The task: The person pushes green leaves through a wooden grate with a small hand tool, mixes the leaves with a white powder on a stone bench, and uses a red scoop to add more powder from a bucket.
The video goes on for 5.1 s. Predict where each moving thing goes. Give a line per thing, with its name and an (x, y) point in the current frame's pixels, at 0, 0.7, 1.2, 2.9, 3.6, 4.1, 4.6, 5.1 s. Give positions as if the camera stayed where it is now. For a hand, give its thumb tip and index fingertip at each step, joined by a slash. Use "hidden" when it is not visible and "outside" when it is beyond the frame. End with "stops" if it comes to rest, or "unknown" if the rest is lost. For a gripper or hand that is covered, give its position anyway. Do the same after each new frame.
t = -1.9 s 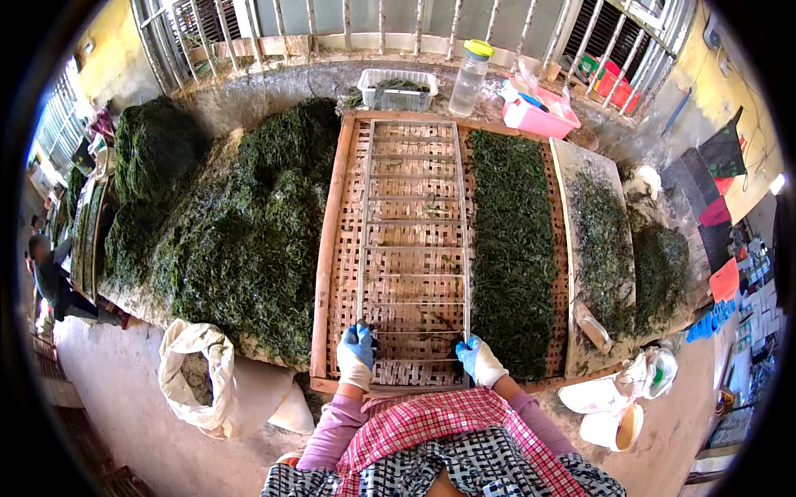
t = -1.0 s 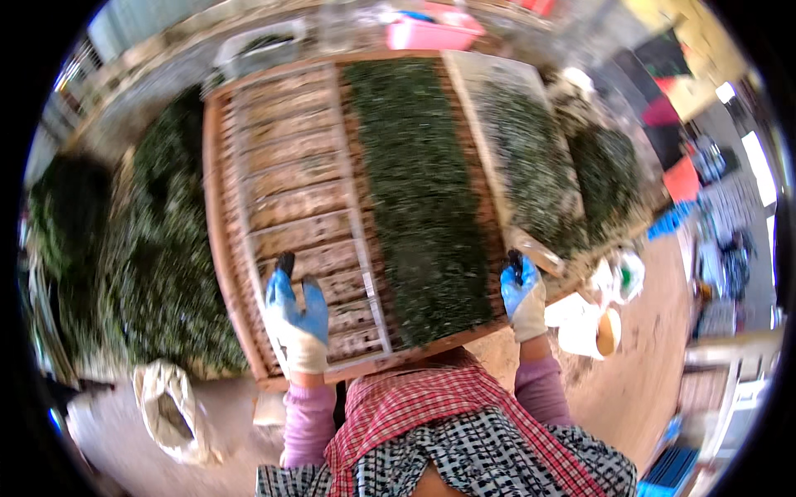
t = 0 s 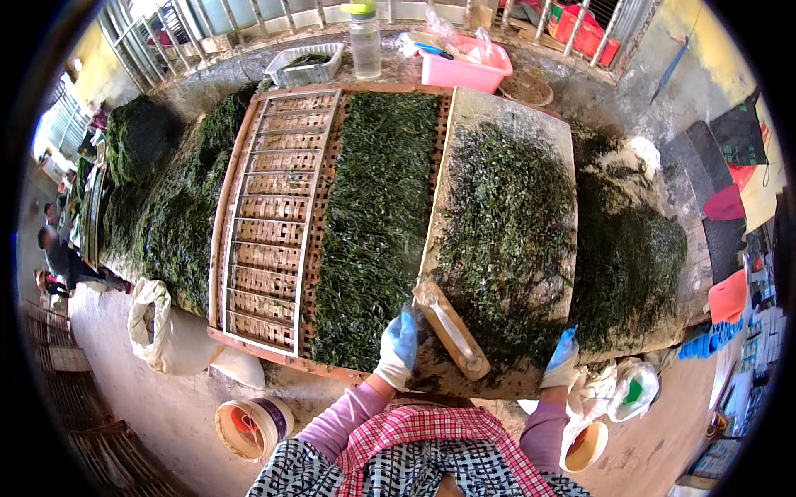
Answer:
pale board covered with leaf scraps: (504, 236) (411, 228) (391, 198) stops
heap of chopped green leaves: (174, 242) (174, 242) (174, 242) (164, 224) (152, 232) (168, 237) (156, 229) (173, 240)
left hand: (406, 308)/(418, 324) (305, 298)/(306, 301) (225, 307)/(229, 308) (146, 198)/(153, 198) (146, 229)/(141, 223) (192, 252)/(182, 238) (134, 243)/(123, 238) (195, 259)/(190, 251)
right hand: (565, 335)/(562, 333) (495, 311)/(492, 317) (392, 295)/(407, 275) (204, 251)/(207, 235) (234, 241)/(246, 229) (183, 222)/(201, 215) (153, 208)/(152, 195) (249, 169)/(259, 164)

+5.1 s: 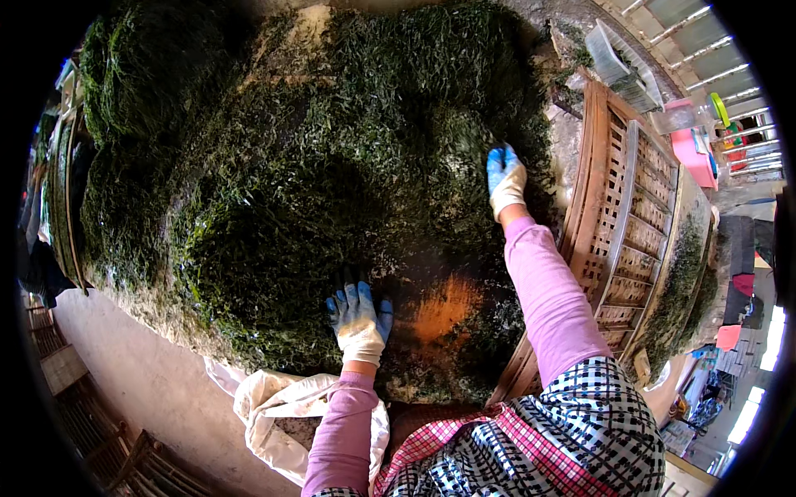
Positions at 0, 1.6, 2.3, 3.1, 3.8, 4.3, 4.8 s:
heap of long dark green leaves: (442, 75) (434, 59) (432, 68) (423, 67) (473, 155) (478, 147) (471, 154)
heap of chopped green leaves: (280, 248) (283, 237) (283, 237) (283, 237) (283, 237) (272, 218) (269, 221)
left hand: (385, 303)/(359, 283) (390, 308)/(370, 304) (388, 306)/(369, 306) (380, 321)/(360, 324) (380, 303)/(362, 291) (367, 186)/(381, 158) (247, 170)/(245, 146)
right hand: (494, 151)/(502, 143) (374, 108)/(352, 99) (466, 244)/(463, 238) (440, 52)/(450, 44) (498, 190)/(496, 186) (501, 193)/(491, 199) (502, 195)/(492, 201)

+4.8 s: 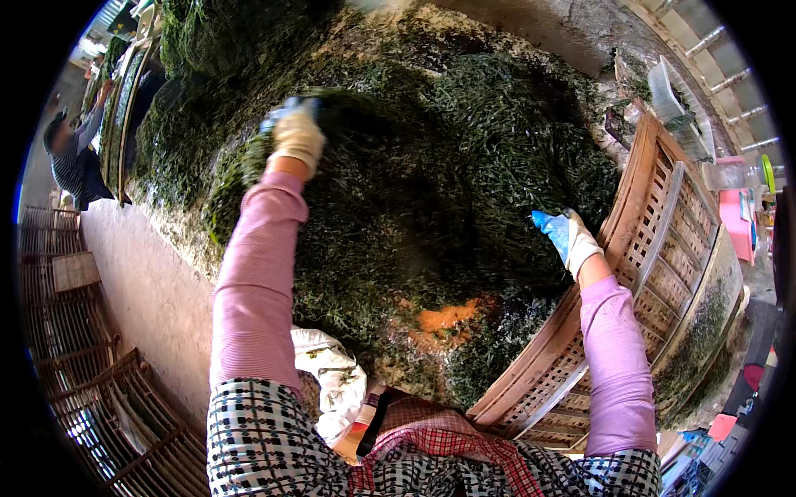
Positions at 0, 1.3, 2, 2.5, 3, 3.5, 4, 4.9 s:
heap of long dark green leaves: (522, 162) (522, 162) (519, 177) (524, 174) (494, 193) (454, 247) (455, 230) (453, 235)
heap of chopped green leaves: (317, 180) (300, 181) stops
left hand: (308, 125)/(311, 104) (297, 139)/(291, 119) (476, 124)/(453, 97) (478, 118)/(474, 98) (449, 279)/(461, 243) (423, 344)/(415, 271) (422, 281)/(383, 227) (418, 279)/(388, 229)
right hand: (541, 211)/(531, 215) (532, 211)/(532, 204) (469, 286)/(486, 278) (450, 276)/(475, 272) (463, 284)/(467, 269) (502, 293)/(527, 238) (523, 180)/(525, 171) (496, 170)/(480, 165)

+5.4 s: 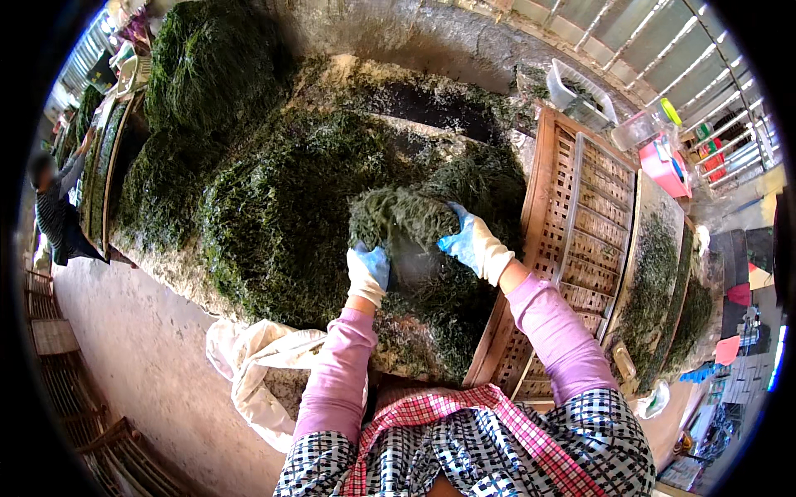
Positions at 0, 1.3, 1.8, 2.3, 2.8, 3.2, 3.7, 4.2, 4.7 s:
red plastic scoop: hidden hidden hidden (361, 455) (361, 455) (361, 455) (361, 451) (359, 471) (352, 471)
heap of chopped green leaves: (280, 224) (264, 225) (248, 217) (257, 227) stops
left hand: (375, 233)/(375, 225) (275, 259)/(263, 264) (252, 227)/(240, 238) (354, 395)/(330, 389) (396, 462)/(383, 462) (390, 469)/(383, 471) (368, 457)/(356, 465) (355, 490)/(351, 484) outside
right hand: (446, 220)/(445, 204) (425, 259)/(437, 210) (420, 248)/(433, 206) (420, 292)/(414, 263) (404, 429)/(389, 422) (391, 457)/(377, 451) (357, 441)/(352, 440) (373, 445)/(354, 442) (365, 452)/(353, 452)

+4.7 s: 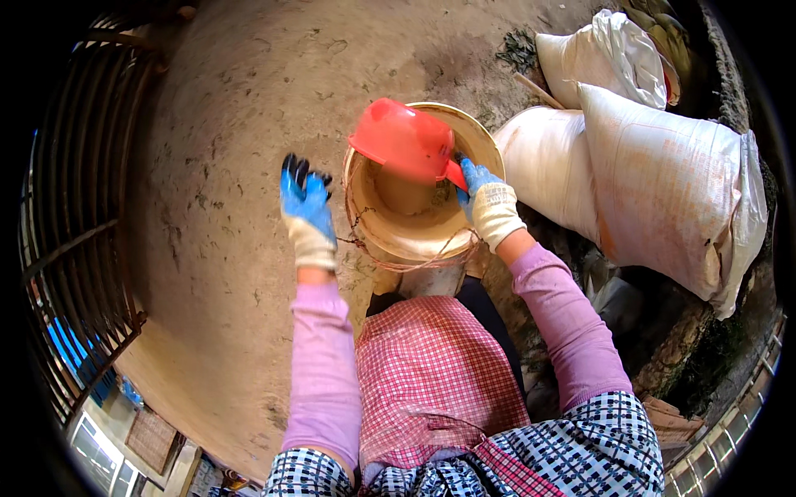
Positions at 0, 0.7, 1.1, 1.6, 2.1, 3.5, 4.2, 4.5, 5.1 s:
red plastic scoop: (402, 140) (412, 163) (409, 158) (471, 214) (686, 340) (757, 355) (769, 276) (778, 256) (764, 299)
left hand: (315, 175)/(294, 157) (336, 340)/(330, 325) (340, 343)/(336, 328) (337, 344)/(336, 325) (410, 312)/(414, 282) (712, 280)/(694, 298) (753, 224)/(736, 243) (756, 222)/(735, 238) (752, 277)/(733, 280)
right hand: (463, 186)/(463, 161) (433, 185)/(433, 181) (439, 200)/(436, 189) (504, 301)/(497, 277) (651, 421)/(645, 404) (749, 387)/(746, 384) (768, 301)/(765, 302) (776, 270)/(772, 269) (758, 318)/(754, 318)

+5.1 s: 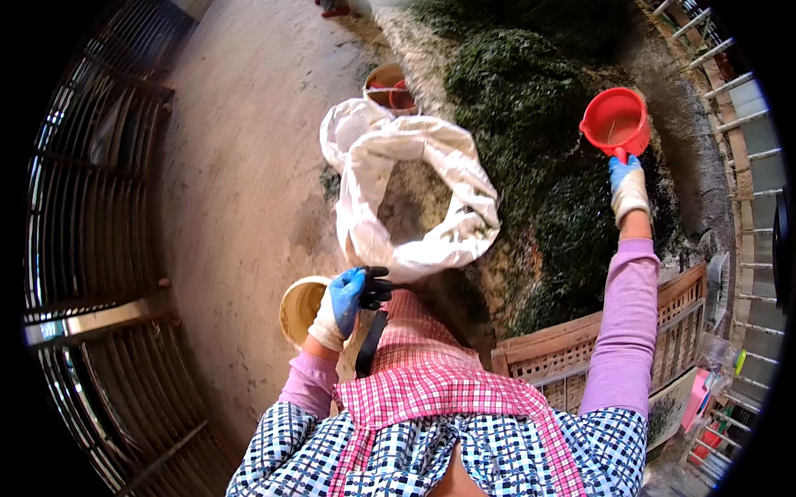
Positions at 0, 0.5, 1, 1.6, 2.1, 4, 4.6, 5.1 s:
red plastic scoop: (616, 122) (357, 246) (300, 327) (312, 311) (322, 297) (322, 297) hidden hidden
handful of off-white powder: hidden hidden hidden hidden hidden (408, 205) (584, 177) (605, 234)
left hand: (364, 272)/(383, 272) (364, 346)/(385, 327) (306, 339)/(310, 337) (492, 300)/(501, 279) (473, 224)/(479, 208) (387, 200)/(393, 197) (582, 168)/(585, 156) (570, 252)/(598, 221)
right hand: (613, 154)/(616, 155) (424, 329)/(412, 305) (402, 362)/(403, 334) (536, 373)/(540, 361) (536, 356)/(535, 346) (433, 190)/(424, 184) (600, 181)/(597, 165) (595, 284)/(613, 255)

